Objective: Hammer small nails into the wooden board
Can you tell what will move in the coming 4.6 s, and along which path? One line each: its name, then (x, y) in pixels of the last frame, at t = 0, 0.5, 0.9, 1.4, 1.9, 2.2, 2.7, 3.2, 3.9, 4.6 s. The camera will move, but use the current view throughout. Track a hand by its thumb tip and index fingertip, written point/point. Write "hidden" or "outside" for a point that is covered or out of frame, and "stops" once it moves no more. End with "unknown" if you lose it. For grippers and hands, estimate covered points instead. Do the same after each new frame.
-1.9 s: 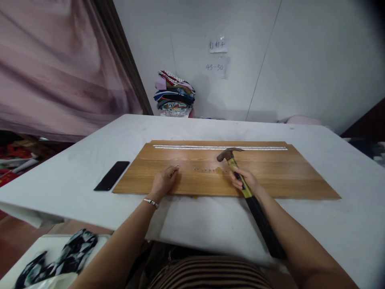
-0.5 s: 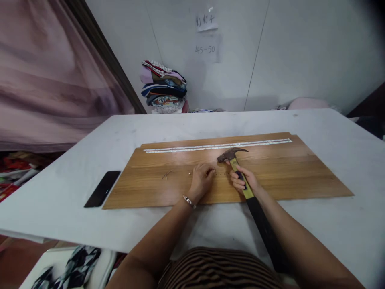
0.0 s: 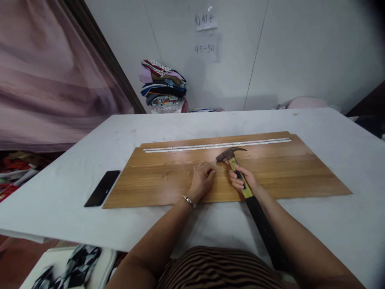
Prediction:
claw hammer with yellow and black handle: (247, 191) (247, 191) (246, 192) (245, 193) (246, 199) (247, 203) (247, 205) (247, 205) (247, 205) (253, 195)
left hand: (214, 170)/(215, 173) (215, 172)/(217, 174) (215, 172)/(217, 175) (217, 173)/(218, 175) (185, 169)/(188, 167) stops
right hand: (233, 167)/(227, 163) (233, 167)/(227, 163) (232, 167)/(226, 164) (231, 169)/(224, 165) (228, 170)/(228, 176) (224, 174)/(228, 183) (222, 177)/(225, 182) (222, 179)/(222, 179) (222, 179)/(222, 179) (224, 164)/(220, 164)

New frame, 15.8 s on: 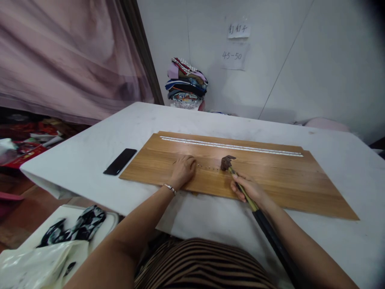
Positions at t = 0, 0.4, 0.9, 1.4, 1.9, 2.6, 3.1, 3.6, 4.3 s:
claw hammer with yellow and black handle: (251, 202) (252, 202) (252, 202) (252, 202) (251, 202) (252, 200) (239, 185) (215, 176) (195, 193)
right hand: (231, 175)/(232, 180) (231, 175)/(232, 180) (232, 174)/(233, 181) (232, 174)/(232, 179) (232, 175)/(232, 180) (237, 169)/(234, 176) (250, 168)/(247, 152) (256, 164)/(253, 156) (254, 164)/(252, 161)

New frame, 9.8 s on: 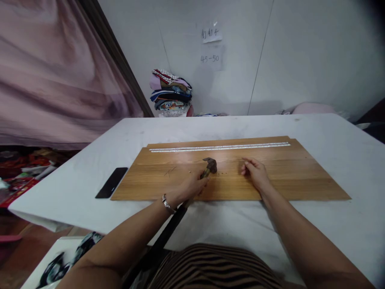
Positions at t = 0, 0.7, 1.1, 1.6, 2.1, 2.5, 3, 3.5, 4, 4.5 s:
claw hammer with yellow and black handle: (188, 201) (188, 201) (184, 194) (220, 172) (259, 183) (252, 193) (247, 200) (249, 204) stops
left hand: (210, 179)/(207, 181) (209, 179)/(207, 181) (208, 167)/(206, 168) (216, 133)/(219, 138) (233, 153)/(232, 155) (178, 166)/(179, 163) (182, 169)/(182, 168) stops
right hand: (243, 162)/(242, 159) (244, 163)/(242, 159) (243, 162)/(241, 159) (228, 175)/(223, 162) (247, 161)/(240, 158) (231, 173)/(232, 179) (225, 182)/(230, 184) (223, 184)/(225, 183) stops

